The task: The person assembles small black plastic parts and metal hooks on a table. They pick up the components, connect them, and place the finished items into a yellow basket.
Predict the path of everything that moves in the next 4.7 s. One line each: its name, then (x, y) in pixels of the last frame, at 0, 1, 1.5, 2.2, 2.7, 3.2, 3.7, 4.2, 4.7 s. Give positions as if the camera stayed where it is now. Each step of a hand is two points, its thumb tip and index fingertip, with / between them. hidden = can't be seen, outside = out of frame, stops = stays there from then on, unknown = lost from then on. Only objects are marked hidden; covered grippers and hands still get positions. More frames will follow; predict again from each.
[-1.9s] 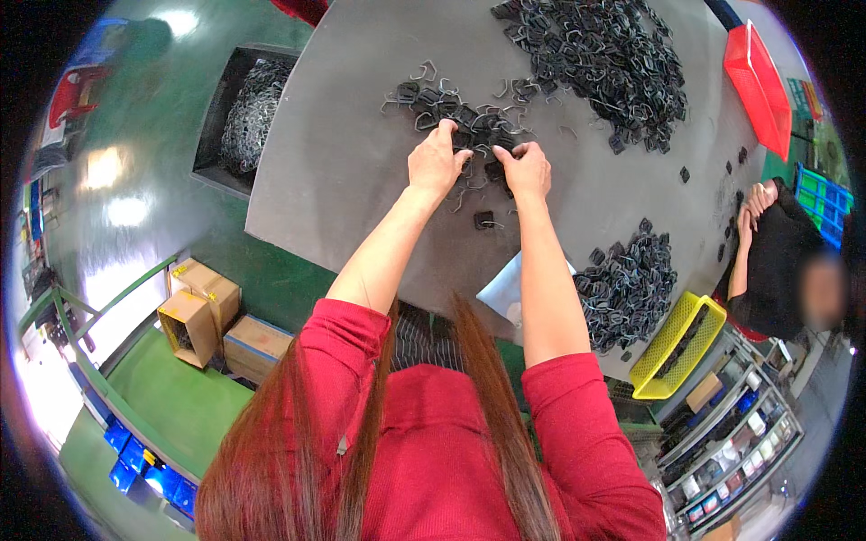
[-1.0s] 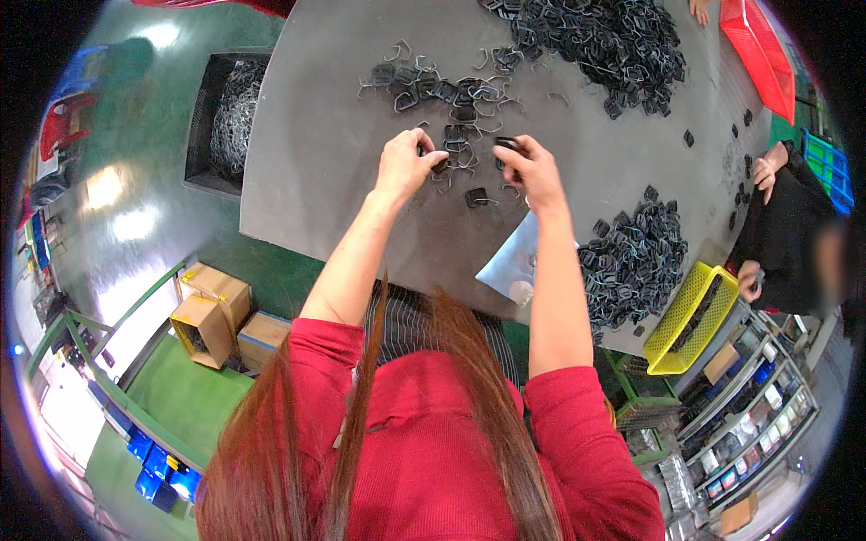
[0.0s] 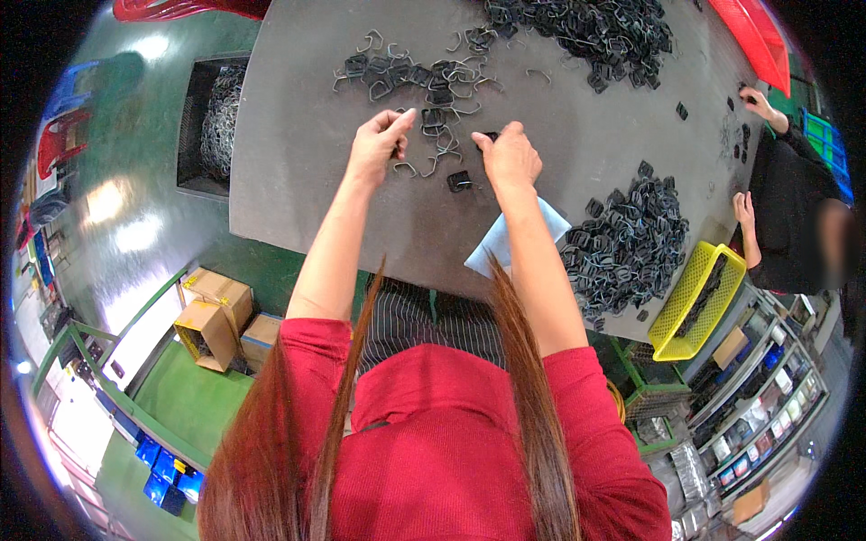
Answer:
bunch of black plastic buckles: (492, 138) (472, 169) (520, 163) hidden hidden hidden hidden hidden hidden
bunch of black plastic buckles: (399, 135) (399, 172) hidden hidden hidden hidden hidden hidden hidden
bunch of black plastic buckles: hidden hidden hidden hidden (491, 16) (511, 69) (390, 50) (443, 87) (394, 68)
left hand: (410, 119)/(409, 124) (392, 142)/(405, 144) (560, 198)/(566, 188) (515, 134)/(518, 118) (455, 92)/(448, 81) (382, 85)/(385, 93) (363, 68)/(352, 61) (353, 101)/(358, 101) (383, 110)/(365, 106)
right hand: (484, 132)/(504, 139) (473, 168)/(480, 170) (552, 166)/(540, 148) (723, 296)/(721, 303) (479, 51)/(487, 35) (515, 92)/(521, 96) (408, 82)/(427, 70) (477, 102)/(483, 111) (423, 76)/(438, 62)

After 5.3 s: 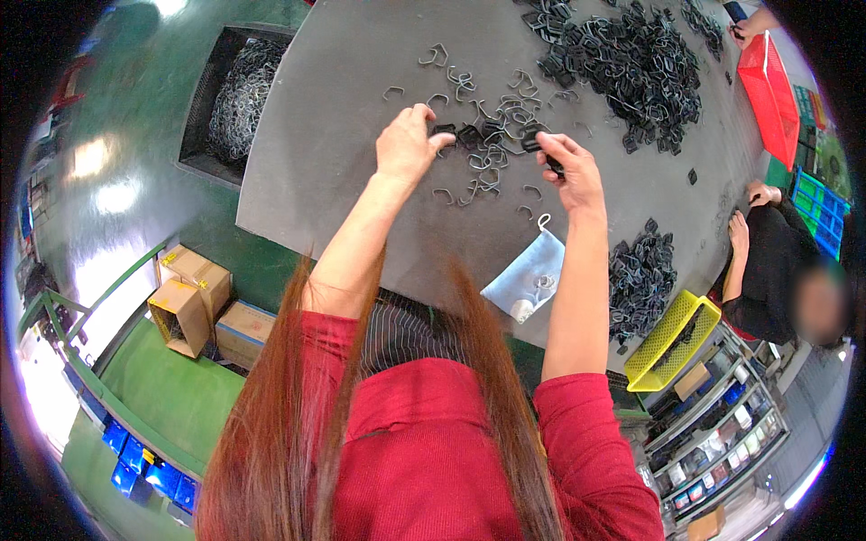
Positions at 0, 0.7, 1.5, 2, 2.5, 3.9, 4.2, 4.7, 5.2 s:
bunch of black plastic buckles: (545, 151) (588, 204) (627, 263) (696, 359) (696, 359) hidden hidden hidden hidden
bunch of metal hooks: (480, 142) (480, 142) (480, 142) (484, 124) (430, 119) (315, 126) hidden hidden hidden
heap of black buckles and hooks: hidden hidden hidden hidden (548, 21) (548, 21) (548, 21) (548, 21) (534, 91)
left hand: (450, 133)/(429, 119) (468, 141)/(453, 127) (575, 239)/(599, 227) (552, 194)/(574, 173) (471, 94)/(470, 62) (431, 152)/(446, 120) (283, 106)/(278, 79) outside (567, 74)/(567, 56)
right hand: (544, 136)/(537, 137) (483, 140)/(500, 134) (598, 215)/(592, 208) (682, 370)/(675, 367) (677, 363)/(674, 356) (670, 228)/(667, 214) (645, 205)/(639, 196) (572, 128)/(609, 109) (549, 99)/(585, 65)

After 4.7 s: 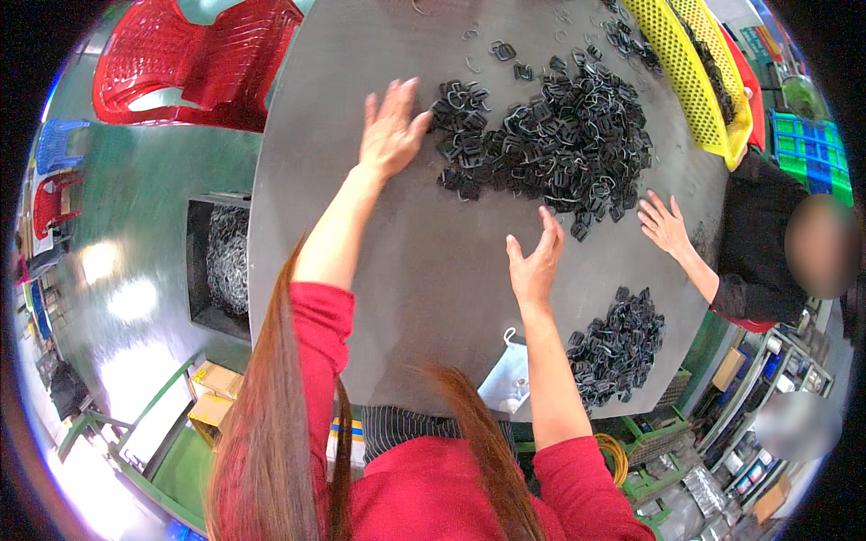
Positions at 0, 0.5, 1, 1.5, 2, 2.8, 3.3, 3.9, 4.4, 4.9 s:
heap of black buckles and hooks: (463, 135) (473, 209) (464, 240) (449, 252) stops
bunch of black plastic buckles: hidden hidden hidden hidden (439, 230) (489, 221) (359, 222) (338, 257) (358, 272) (398, 273)
left hand: (427, 115)/(413, 82) (493, 194)/(491, 168) (457, 252)/(456, 217) (458, 237)/(448, 221) (440, 212)/(443, 208) (495, 225)/(477, 216) (382, 217)/(368, 214) (333, 230)/(346, 231) (373, 263)/(375, 261) (405, 268)/(390, 265)
right hand: (515, 240)/(546, 210) (485, 220)/(510, 176) (567, 241)/(568, 221) (521, 246)/(548, 221) (556, 250)/(569, 235) (517, 207)/(522, 208) (443, 174)/(459, 174) (432, 184)/(464, 164) (462, 238)/(457, 224) (472, 254)/(469, 243)

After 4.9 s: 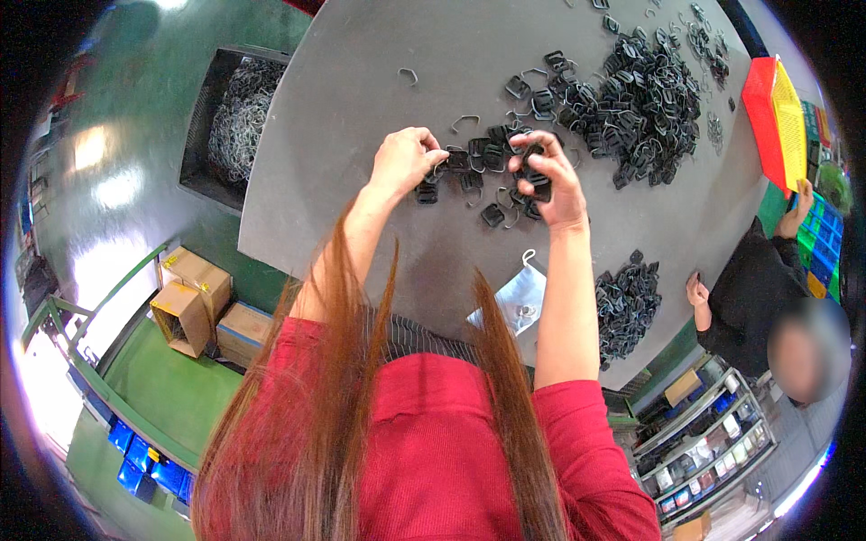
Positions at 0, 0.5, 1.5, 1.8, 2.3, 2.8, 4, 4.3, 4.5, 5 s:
bunch of black plastic buckles: (436, 160) (456, 152) (440, 152) (437, 159) (461, 172) (482, 184) (581, 309) (648, 364) hidden hidden
bunch of black plastic buckles: (536, 176) (536, 164) (535, 146) (558, 184) (573, 211) (586, 212) (590, 332) (636, 376) (645, 374) (648, 365)
left hand: (445, 156)/(429, 150) (464, 161)/(453, 149) (468, 160)/(459, 154) (444, 151)/(450, 146) (508, 176)/(488, 171) (508, 165)/(498, 177) (599, 304)/(590, 306) (648, 366)/(643, 364) (654, 375)/(652, 365) (607, 260)/(614, 245)
right hand: (533, 152)/(530, 143) (508, 127)/(506, 117) (527, 149)/(539, 150) (542, 173)/(550, 174) (568, 181)/(566, 179) (586, 187)/(577, 179) (614, 321)/(606, 313) (647, 370)/(643, 365) (651, 367)/(648, 360) (661, 314)/(668, 310)

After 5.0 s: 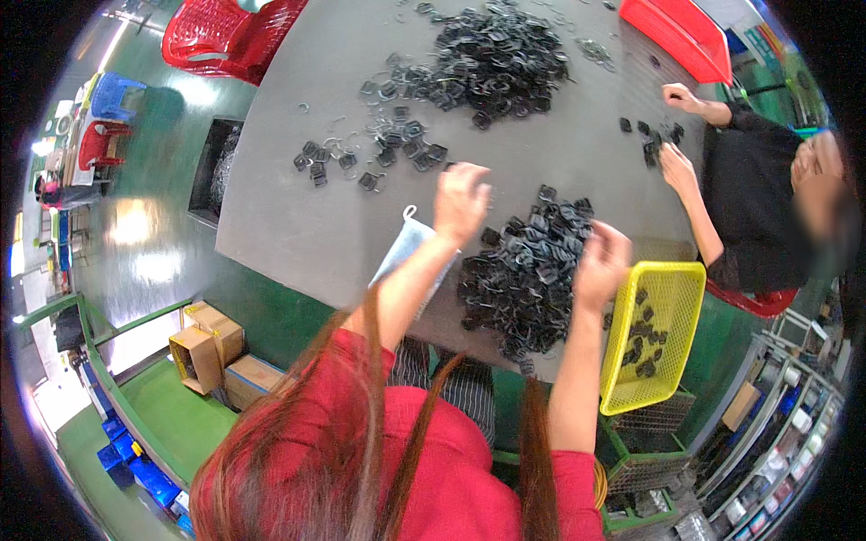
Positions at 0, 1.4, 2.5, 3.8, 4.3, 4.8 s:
bunch of black plastic buckles: hidden (346, 112) (381, 148) (316, 179) (365, 187) (330, 191)
bunch of black plastic buckles: hidden (443, 153) (414, 144) (426, 115) (413, 159) (392, 171)
left hand: (487, 192)/(482, 172) (357, 97)/(359, 105) (384, 149)/(373, 147) (326, 175)/(330, 172) (368, 184)/(359, 189) (338, 190)/(342, 190)
right hand: (593, 236)/(598, 227) (448, 156)/(453, 149) (408, 152)/(422, 149) (414, 116)/(432, 117) (408, 156)/(420, 155) (386, 175)/(395, 176)

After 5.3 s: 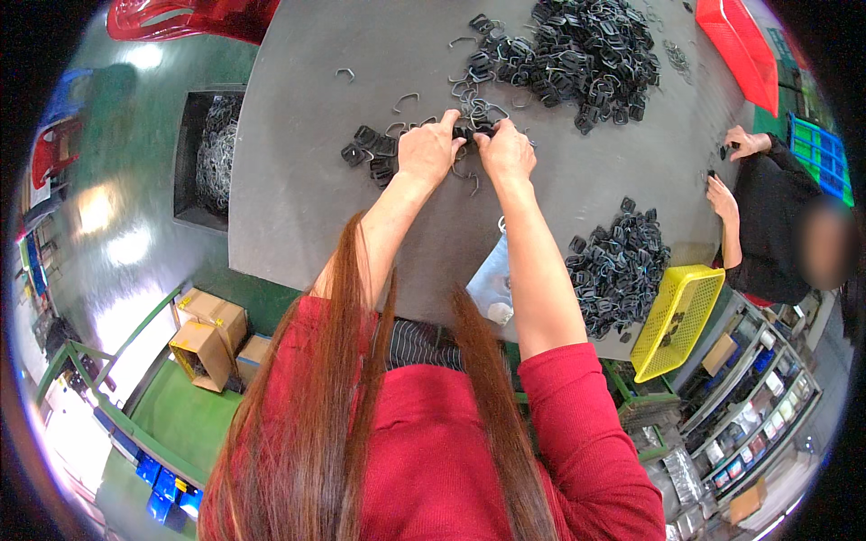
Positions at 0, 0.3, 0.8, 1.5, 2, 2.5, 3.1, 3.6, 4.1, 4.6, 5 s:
bunch of black plastic buckles: (459, 134) (445, 139) (482, 169) (686, 314) hidden hidden hidden hidden hidden hidden hidden
bunch of black plastic buckles: (486, 131) (516, 160) (637, 299) (685, 317) hidden hidden hidden hidden hidden hidden hidden
bunch of black plastic buckles: (369, 151) (369, 151) (369, 151) (369, 151) (374, 153) (340, 167) (384, 171) (381, 170) (520, 171) (585, 189) (569, 197)
bunch of metal hooks: hidden hidden hidden hidden hidden hidden hidden (424, 131) (424, 131) (425, 131) (338, 135)
left hand: (463, 141)/(448, 123) (457, 150)/(437, 131) (498, 175)/(483, 178) (682, 317)/(682, 296) (359, 157)/(337, 145) (330, 167)/(335, 162) (397, 176)/(373, 172) (394, 176)/(369, 163) (516, 189)/(515, 166) (518, 130)/(522, 100) (378, 128)/(367, 98)
right hand: (479, 137)/(499, 136) (515, 165)/(520, 166) (642, 282)/(636, 281) (678, 316)/(689, 314) (412, 155)/(415, 137) (375, 124)/(387, 117) (378, 132)/(392, 115) (466, 153)/(458, 136) (521, 149)/(498, 149) (598, 172)/(590, 168) (583, 177)/(576, 174)

